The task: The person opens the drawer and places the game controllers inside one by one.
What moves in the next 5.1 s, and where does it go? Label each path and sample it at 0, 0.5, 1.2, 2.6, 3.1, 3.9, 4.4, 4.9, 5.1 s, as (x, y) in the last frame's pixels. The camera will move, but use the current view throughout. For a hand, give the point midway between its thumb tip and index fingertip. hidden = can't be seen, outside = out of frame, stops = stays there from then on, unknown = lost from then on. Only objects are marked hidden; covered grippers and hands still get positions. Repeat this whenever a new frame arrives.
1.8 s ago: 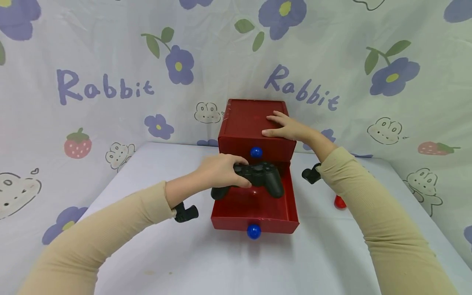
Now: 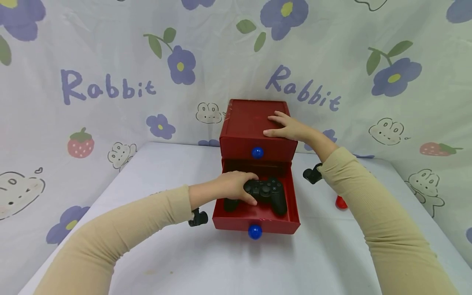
red drawer with blue knob: (256, 225) (256, 225) (256, 225) (255, 224) (255, 214) (257, 199) (256, 189) (256, 177) (256, 172)
left hand: (250, 192) (249, 188) (251, 228) (257, 238) (256, 225) (258, 207) (256, 197) (256, 183) (256, 177)

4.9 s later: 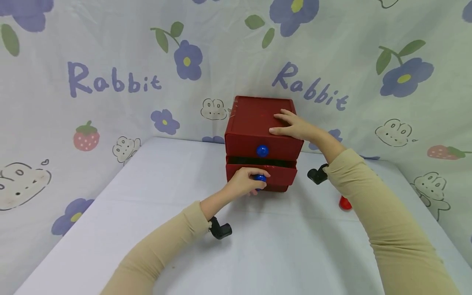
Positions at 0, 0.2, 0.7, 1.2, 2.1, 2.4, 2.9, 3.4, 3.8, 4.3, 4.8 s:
left hand: (261, 181) (260, 175) (261, 172) (261, 172) (247, 156) (243, 125) (238, 120) (237, 122) stops

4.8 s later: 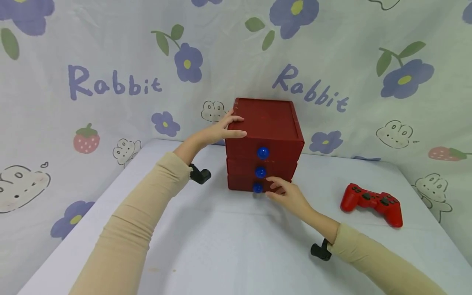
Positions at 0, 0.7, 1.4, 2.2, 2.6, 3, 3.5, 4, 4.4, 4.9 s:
red drawer with blue knob: (259, 184) (259, 185) (259, 186) (258, 194) (259, 197) (259, 196) (258, 202) (258, 213) (258, 224) (259, 235)
right hand: (259, 188) (244, 191) (245, 191) (244, 204) unknown

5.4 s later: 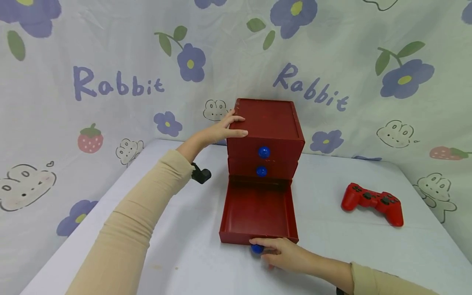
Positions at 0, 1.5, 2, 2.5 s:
right hand: (247, 254) (353, 183) (361, 197) (359, 201)

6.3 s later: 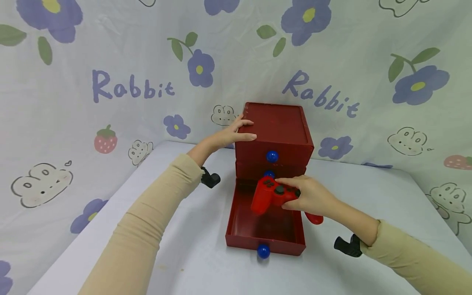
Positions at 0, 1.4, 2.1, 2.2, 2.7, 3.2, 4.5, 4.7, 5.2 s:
red drawer with blue knob: (265, 244) (265, 244) (265, 244) (265, 244) (265, 244) (265, 244) (264, 243) (264, 243) (265, 227)
red game controller: (288, 195) (269, 209) (267, 213) (267, 213) (265, 209) stops
right hand: (273, 195) (254, 209) (253, 212) (253, 212) (257, 201) (259, 233) (250, 257) (251, 256) (251, 238)

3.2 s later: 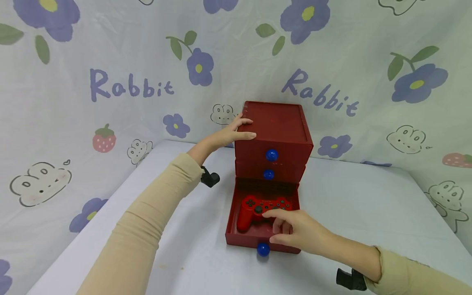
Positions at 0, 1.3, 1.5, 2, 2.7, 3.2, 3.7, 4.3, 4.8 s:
red drawer with blue knob: (265, 243) (264, 243) (264, 242) (265, 226) (265, 205) (266, 199) (266, 190) (266, 187) (266, 186)
right hand: (259, 232) (250, 256) (250, 255) (251, 237) (250, 215) (251, 207) (251, 198) (252, 193) (253, 192)

